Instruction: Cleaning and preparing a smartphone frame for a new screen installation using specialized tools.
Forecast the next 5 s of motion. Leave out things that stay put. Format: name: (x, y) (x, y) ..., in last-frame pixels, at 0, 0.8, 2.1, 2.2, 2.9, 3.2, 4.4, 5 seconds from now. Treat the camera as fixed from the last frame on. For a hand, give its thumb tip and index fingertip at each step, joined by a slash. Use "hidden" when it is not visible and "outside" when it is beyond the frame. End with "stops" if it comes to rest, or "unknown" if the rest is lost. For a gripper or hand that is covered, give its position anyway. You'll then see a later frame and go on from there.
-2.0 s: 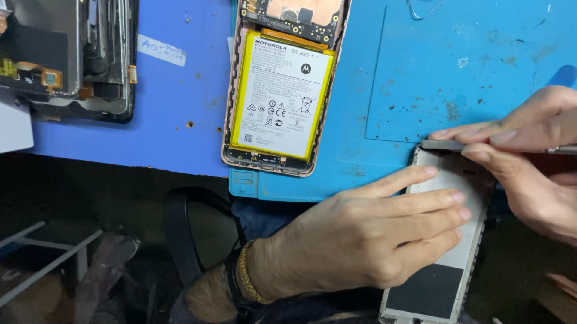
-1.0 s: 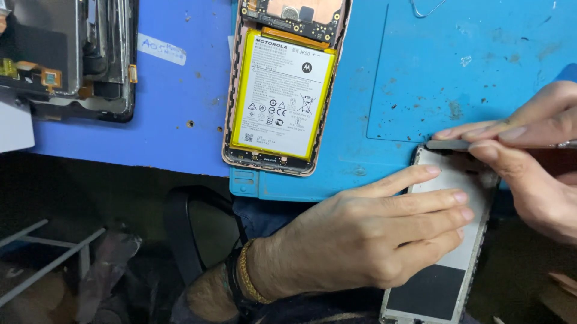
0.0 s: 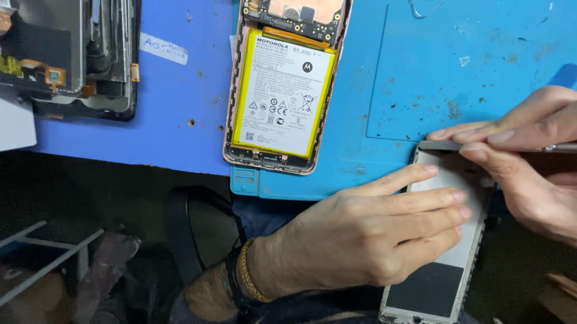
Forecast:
thin metal scraper tool: (546, 148) (549, 146) (555, 166) (547, 172) (543, 183) (557, 155) (547, 177) (549, 144)
right hand: (479, 137)/(475, 150) (482, 133)/(487, 137) (476, 153)/(472, 148) (468, 153)/(470, 155) (478, 162)/(484, 158) (497, 145)/(488, 148) (507, 157)/(504, 153) (488, 144)/(475, 144)

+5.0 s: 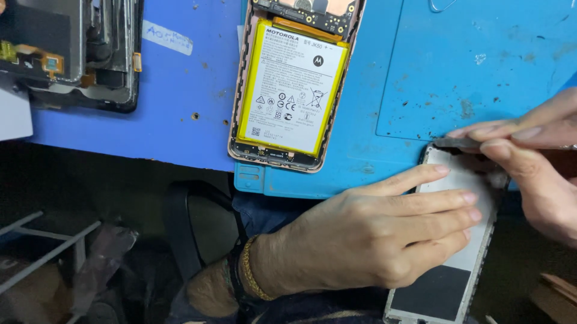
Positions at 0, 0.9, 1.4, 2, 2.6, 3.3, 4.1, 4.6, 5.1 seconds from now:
thin metal scraper tool: (557, 148) (562, 148) (563, 151) (564, 152) (558, 155) (554, 159) (549, 168) (554, 162) (557, 160)
right hand: (495, 147)/(482, 147) (495, 136)/(496, 132) (496, 135)/(490, 137) (489, 145)/(475, 145) (485, 145)/(472, 150) (485, 145)/(478, 150) (472, 154)/(465, 151) (484, 142)/(470, 142) (490, 138)/(478, 146)

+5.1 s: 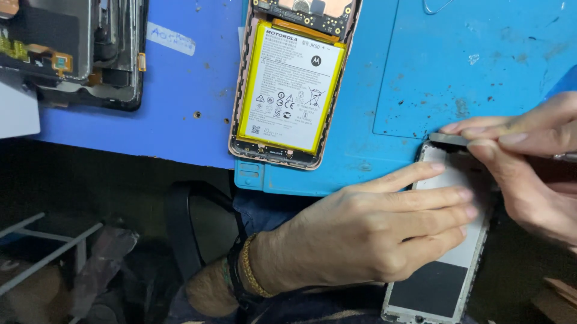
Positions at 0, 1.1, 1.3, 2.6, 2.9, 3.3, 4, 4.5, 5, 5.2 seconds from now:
smartphone display frame with silver and black plate: (442, 234) (458, 206) (463, 216) (441, 232) (441, 231) (440, 229) (441, 233) stops
thin metal scraper tool: (555, 157) outside outside (556, 146) (552, 145) (547, 149) (546, 168) (551, 175) (548, 174) (552, 171)
left hand: (437, 248)/(456, 230) (432, 232)/(466, 218) (441, 238)/(476, 224) (439, 245)/(465, 225) (439, 246)/(464, 224) (438, 244)/(462, 222) (439, 246)/(464, 225) (445, 247)/(469, 225) stops
right hand: (488, 136)/(477, 143) (488, 142)/(509, 147) (494, 146)/(512, 154) (482, 122)/(482, 136) (473, 127)/(466, 139) (473, 131)/(471, 147) (472, 140)/(477, 149) (468, 147)/(480, 151) (478, 155)/(468, 154) (475, 142)/(491, 147)

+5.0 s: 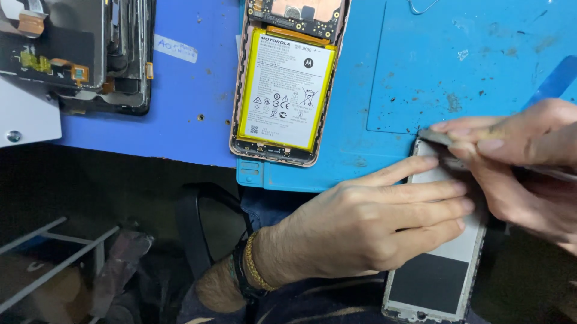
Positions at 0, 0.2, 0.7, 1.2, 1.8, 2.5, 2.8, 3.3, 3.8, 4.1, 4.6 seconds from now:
smartphone display frame with silver and black plate: (438, 229) (437, 229) (437, 230) (437, 230) (438, 230) (436, 229) (435, 230) (431, 229) (437, 237) (470, 211) (472, 225)
thin metal scraper tool: (543, 169) (539, 165) (543, 163) (545, 163) (542, 172) (537, 174) (551, 164) (540, 171) (554, 180) outside outside
left hand: (436, 242)/(462, 219) (435, 242)/(459, 219) (435, 242)/(459, 222) (434, 243)/(460, 221) (433, 245)/(459, 222) (432, 241)/(461, 220) (428, 243)/(457, 223) (430, 242)/(452, 221) (435, 250)/(461, 228) (436, 245)/(460, 237) (441, 261)/(470, 250)
right hand: (474, 153)/(463, 153) (465, 140)/(480, 145) (468, 135)/(482, 139) (470, 135)/(474, 149) (463, 141)/(477, 150) (456, 141)/(468, 150) (490, 138)/(483, 151) (478, 142)/(473, 152) (483, 146)/(476, 153) (512, 151)/(559, 168) (474, 171)/(502, 173)

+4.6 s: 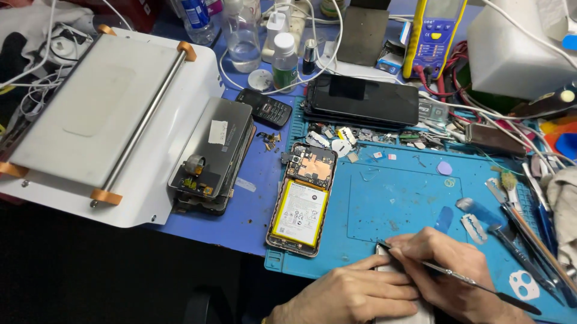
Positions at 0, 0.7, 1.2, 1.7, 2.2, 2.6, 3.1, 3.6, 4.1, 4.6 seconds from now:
smartphone display frame with silver and black plate: (403, 290) (397, 290) (411, 280) (371, 283) (379, 280) (388, 277) stops
thin metal scraper tool: (453, 274) outside outside outside (551, 318) (537, 295) (538, 309) (528, 318) (533, 300) (524, 311)
left hand: (391, 318)/(406, 309) (405, 298)/(423, 277) (391, 302)/(369, 218) (396, 322)/(410, 287) (410, 314)/(419, 291) (419, 307)/(423, 287) (418, 312)/(425, 289) (416, 307)/(422, 287) stops
right hand: (398, 256)/(409, 255) (447, 280)/(449, 246) (467, 288)/(473, 269) (421, 321)/(430, 291) (528, 286)/(514, 286) (475, 280)/(478, 266) (492, 285)/(487, 280) (486, 285)/(509, 303) (495, 286)/(493, 293) (490, 290)/(498, 288)

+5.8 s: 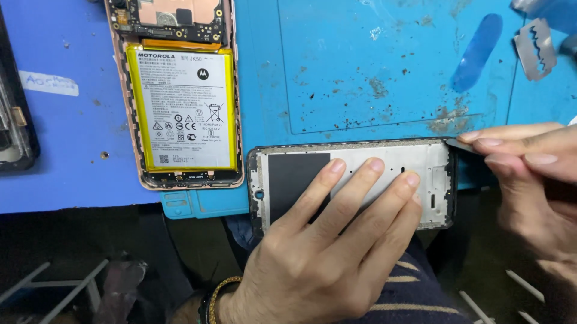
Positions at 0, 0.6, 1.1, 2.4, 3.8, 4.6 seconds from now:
thin metal scraper tool: (554, 177) (548, 168) (544, 144) (548, 158) (539, 172) (533, 179)
right hand: (507, 156)/(526, 156) (504, 150)/(525, 158) (489, 130)/(474, 133) (527, 144)/(508, 149) (492, 148)/(491, 158) (489, 157)/(513, 166)

